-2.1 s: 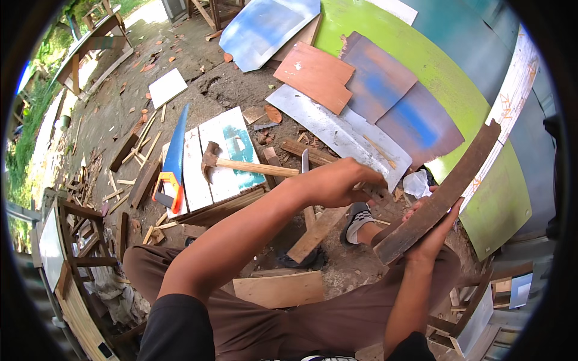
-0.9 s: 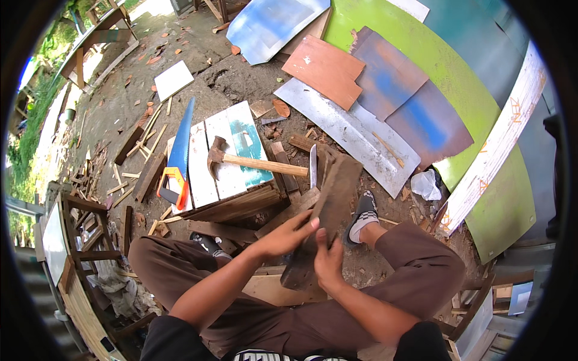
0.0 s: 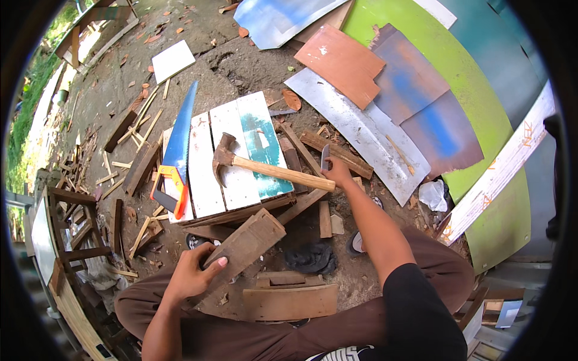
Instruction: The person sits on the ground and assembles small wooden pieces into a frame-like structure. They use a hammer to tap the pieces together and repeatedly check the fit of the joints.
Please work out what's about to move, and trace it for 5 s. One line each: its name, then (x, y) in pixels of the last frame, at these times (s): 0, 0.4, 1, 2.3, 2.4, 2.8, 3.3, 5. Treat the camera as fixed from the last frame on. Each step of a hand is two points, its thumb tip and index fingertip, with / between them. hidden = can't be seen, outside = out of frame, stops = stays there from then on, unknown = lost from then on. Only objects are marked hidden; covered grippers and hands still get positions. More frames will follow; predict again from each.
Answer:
dark brown wooden plank: (237, 253) (231, 250) (241, 248) (255, 250) (259, 249) (284, 241) (315, 251) (316, 238)
L-shaped wooden frame piece: (303, 204) (303, 204) (306, 211) (322, 232) (319, 237) (337, 239) (342, 261) (339, 260)
left hand: (225, 260)/(218, 255) (220, 258)/(210, 252) (230, 261)/(221, 256) (247, 252)/(243, 253) (256, 248)/(248, 247) (291, 245)/(265, 227) (332, 248)/(310, 236) (340, 238)/(305, 229)
right hand: (318, 171)/(325, 157) (317, 177)/(320, 154) (321, 181)/(329, 169) (340, 225)/(344, 226) (340, 232)/(350, 228) (347, 234)/(352, 231) (334, 250)/(346, 233) (347, 262)/(351, 234)

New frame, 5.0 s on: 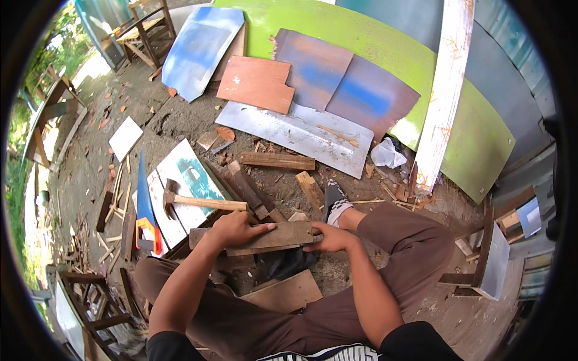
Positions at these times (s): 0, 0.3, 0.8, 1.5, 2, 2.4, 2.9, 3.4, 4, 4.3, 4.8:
L-shaped wooden frame piece: (284, 247) (285, 248) (298, 245) (299, 245) (297, 244) (312, 244) (299, 244) (293, 244) (294, 244) (296, 244) (292, 247)
left hand: (274, 227)/(250, 232) (278, 228)/(253, 234) (265, 254)/(270, 219) (267, 255)/(269, 220) (265, 249)/(272, 215) (266, 250)/(276, 217) (265, 250)/(272, 215) (266, 251)/(269, 217) (267, 254)/(267, 218) (266, 253)/(267, 217) (267, 252)/(274, 217)
right hand: (303, 248)/(300, 223) (306, 234)/(300, 220) (308, 248)/(308, 206) (307, 249)/(308, 205) (308, 244)/(308, 204) (310, 245)/(306, 212) (313, 242)/(308, 211) (305, 243)/(302, 208) (305, 246)/(299, 215) stops

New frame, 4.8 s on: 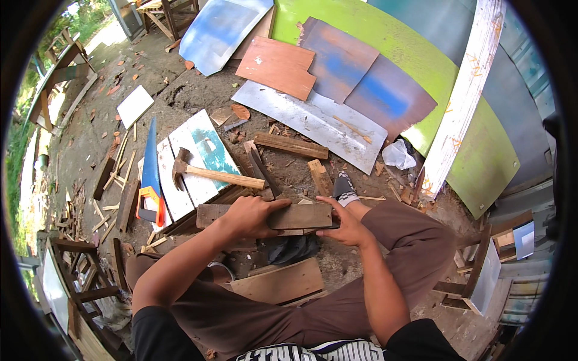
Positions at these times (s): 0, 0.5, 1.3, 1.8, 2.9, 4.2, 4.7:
dark brown wooden plank: (271, 217) (269, 217) (271, 215) (271, 218) (251, 224) (271, 224) (271, 228)
L-shaped wooden frame piece: (303, 232) (299, 234) (302, 233) (300, 233) hidden (291, 243) hidden
claw hammer with wooden handle: (211, 174) (211, 174) (211, 174) (211, 174) (209, 174) (451, 241) (392, 249)
left hand: (277, 234)/(288, 199) (273, 235)/(287, 200) (275, 233)/(285, 199) (272, 236)/(284, 200) (285, 241)/(290, 211) (276, 243)/(284, 208) (276, 246)/(284, 211)
right hand: (317, 235)/(317, 197) (318, 239)/(318, 198) (316, 234)/(326, 188) (315, 231)/(324, 190) (236, 186)/(244, 171) (435, 275)/(410, 265) (383, 285)/(370, 279)

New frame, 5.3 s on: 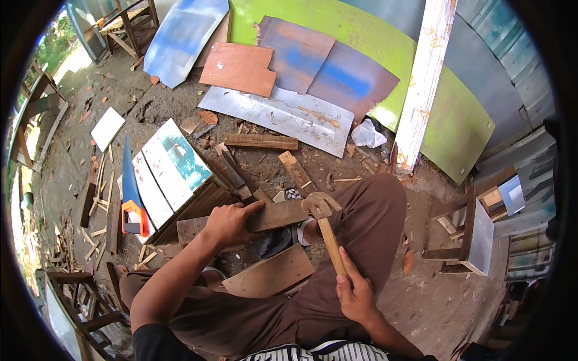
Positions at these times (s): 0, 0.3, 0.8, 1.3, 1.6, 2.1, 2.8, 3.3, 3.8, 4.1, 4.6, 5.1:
claw hammer with wooden handle: (331, 242) (329, 240) (332, 233) (351, 229) (325, 246) (349, 230) (331, 244) (345, 235) (329, 249) (426, 258) (438, 251) (389, 230)
left hand: (259, 237)/(260, 202) (259, 237)/(261, 202) (259, 235)/(262, 200) (259, 235)/(263, 201) (262, 241)/(271, 209) (258, 239)/(266, 207) (260, 235)/(262, 199) (257, 236)/(262, 201) stops
right hand: (340, 276)/(342, 250) (339, 274)/(340, 249) (342, 270)/(344, 244) (355, 276)/(363, 244) (334, 278)/(335, 254) (348, 267)/(351, 248) (335, 272)/(332, 281) (345, 273)/(341, 279) (329, 280)/(333, 284) (364, 291)/(361, 280) (391, 287)/(376, 279) (366, 279)/(360, 280)

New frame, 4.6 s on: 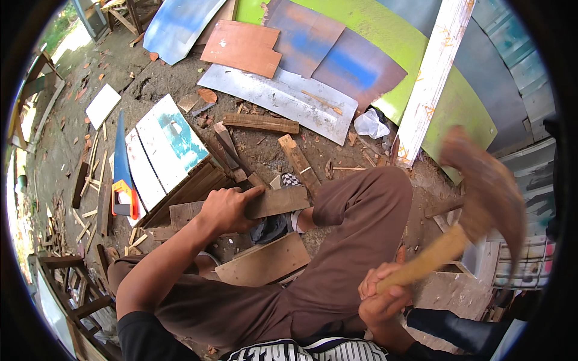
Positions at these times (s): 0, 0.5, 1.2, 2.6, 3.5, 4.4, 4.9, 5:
dark brown wooden plank: (247, 207) (249, 209) (246, 207) (212, 181) (115, 197) (136, 210) (138, 219) (139, 219)
L-shaped wooden frame piece: hidden hidden hidden (266, 162) (146, 119) (158, 111) (159, 119) (159, 119)
claw hammer with wooden handle: (443, 251) (393, 224) (324, 234) (282, 202) stops
left hand: (255, 224)/(258, 187) (256, 225)/(260, 190) (256, 223)/(257, 188) (217, 213)/(196, 174) (112, 189)/(106, 166) (108, 156)/(132, 164) (104, 164)/(129, 172) (105, 163)/(129, 171)
right hand: (395, 285)/(378, 275) (369, 275)/(360, 275) (329, 260)/(332, 264) (264, 178)/(260, 144) (149, 154)/(108, 119) (152, 139)/(132, 118) (157, 139)/(132, 128) (157, 138)/(131, 127)

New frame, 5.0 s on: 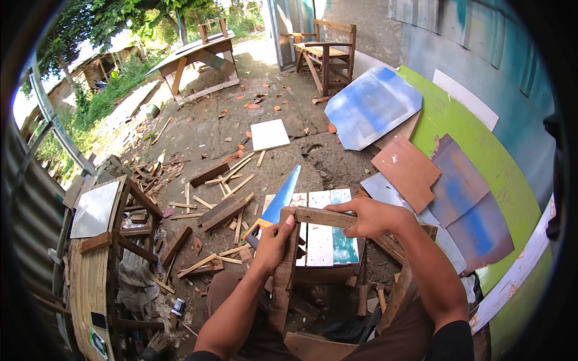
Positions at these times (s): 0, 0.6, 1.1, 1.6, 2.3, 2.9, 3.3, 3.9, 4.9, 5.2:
dark brown wooden plank: (284, 273) (296, 243) (309, 290) (315, 289) (303, 286) (301, 286) (296, 288) (306, 289) (311, 287) (313, 290)
L-shaped wooden frame piece: (354, 222) (367, 239) (369, 294) (369, 291) (360, 287) (359, 279) (358, 282) (369, 290) (367, 279) (361, 284)
claw hammer with wooden handle: (382, 301) (382, 301) (382, 301) (382, 301) (382, 301) (382, 301) (369, 309) (380, 310) (382, 327) (403, 297)
left hand: (289, 217)/(299, 234) (301, 242)/(300, 221) (323, 295)/(311, 278) (325, 290)/(322, 281) (313, 284)/(311, 278) (310, 283)/(307, 279) (306, 287)/(304, 281) (315, 289)/(313, 282) (318, 284)/(316, 281) (321, 287)/(318, 283)
right hand: (345, 235)/(326, 207) (345, 261)/(339, 220) (348, 311)/(342, 279) (346, 303)/(342, 279) (335, 298)/(328, 276) (400, 293)/(397, 295) (362, 314)/(370, 314) (372, 319)/(377, 321) (381, 347)/(385, 346) (388, 321)/(391, 311)

